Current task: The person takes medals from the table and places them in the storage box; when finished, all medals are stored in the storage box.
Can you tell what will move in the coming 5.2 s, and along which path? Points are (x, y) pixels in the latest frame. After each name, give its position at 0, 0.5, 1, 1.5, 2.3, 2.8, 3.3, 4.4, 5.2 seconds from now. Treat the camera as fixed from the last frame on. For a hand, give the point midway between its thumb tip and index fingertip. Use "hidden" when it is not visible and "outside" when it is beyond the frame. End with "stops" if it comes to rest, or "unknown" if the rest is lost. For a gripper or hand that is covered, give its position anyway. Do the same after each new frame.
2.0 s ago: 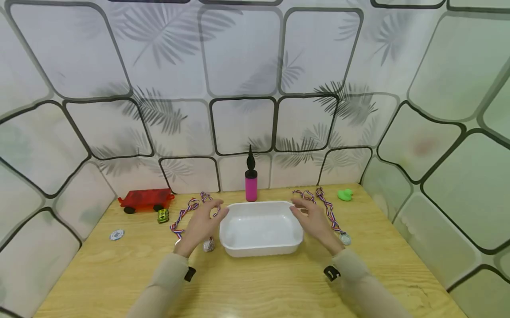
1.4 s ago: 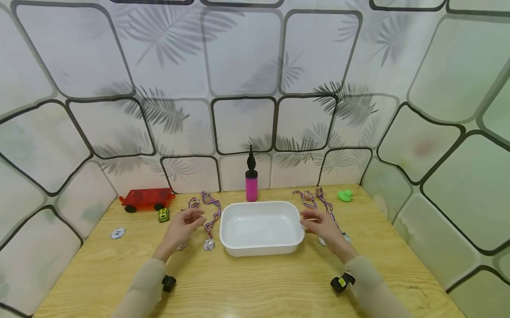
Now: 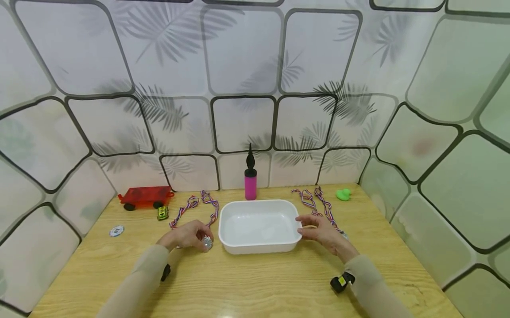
silver medal with striped ribbon: (212, 220) (211, 220) (209, 217) (210, 218) (206, 222) (204, 204) (210, 200) (247, 211) (266, 220)
left hand: (210, 245) (208, 233) (212, 220) (220, 216) (213, 212) (211, 197) (220, 191) (258, 201) (268, 212)

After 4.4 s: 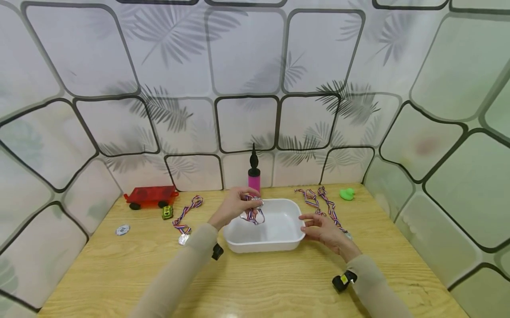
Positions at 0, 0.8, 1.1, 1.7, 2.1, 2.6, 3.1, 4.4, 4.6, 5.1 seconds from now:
silver medal with striped ribbon: (252, 209) (270, 219) (272, 222) (279, 230) (280, 232) (281, 232) (273, 230) stops
left hand: (262, 200) (272, 211) (274, 215) (279, 224) (281, 229) (283, 229) (274, 217) (239, 210) (232, 211) (213, 213)

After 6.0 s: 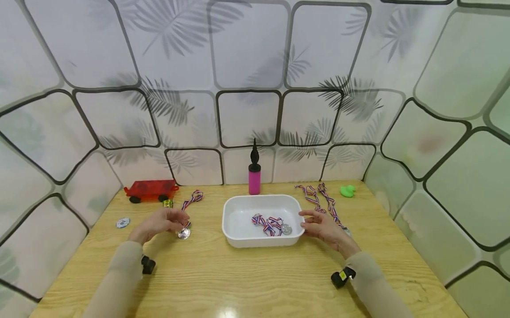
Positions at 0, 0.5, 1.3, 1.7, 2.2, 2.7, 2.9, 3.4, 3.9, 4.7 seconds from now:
silver medal with striped ribbon: (186, 222) (187, 219) (190, 215) (194, 212) (195, 211) (192, 211) (192, 213) (196, 222) (196, 216) (199, 203)
left hand: (187, 223) (188, 231) (189, 237) (193, 234) (191, 224) (196, 212) (194, 217) (194, 221) (196, 218) (201, 204)

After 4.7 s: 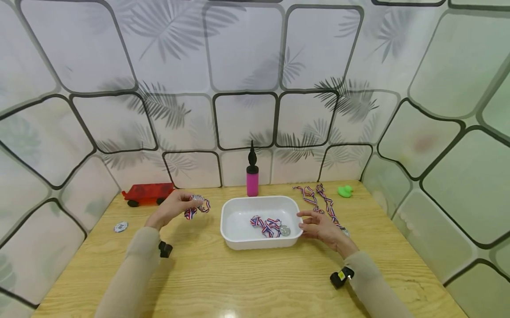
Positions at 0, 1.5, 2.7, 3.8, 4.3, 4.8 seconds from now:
silver medal with striped ribbon: (197, 205) (238, 211) (247, 228) stops
left hand: (199, 206) (242, 207) (249, 225) (242, 211) (234, 210) (225, 211)
right hand: (298, 219) (298, 219) (298, 219) (298, 219) (300, 218) (311, 217)

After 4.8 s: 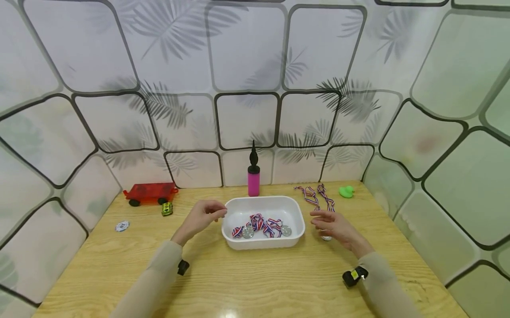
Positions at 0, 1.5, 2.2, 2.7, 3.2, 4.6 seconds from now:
silver medal with striped ribbon: (331, 205) (334, 216) (334, 218) (338, 216) (336, 214) (338, 203)
left hand: (227, 211) (225, 220) stops
right hand: (312, 218) (340, 231) (339, 235) (339, 218) (335, 212) (338, 197)

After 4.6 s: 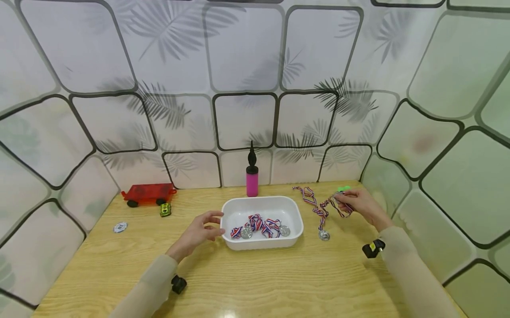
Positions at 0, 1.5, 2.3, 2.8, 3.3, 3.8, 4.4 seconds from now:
silver medal with striped ribbon: (335, 203) (296, 191) (280, 209) (275, 213) (271, 217) stops
right hand: (336, 197) (296, 183) (277, 201) (270, 202) (267, 211) (269, 210) (274, 200)

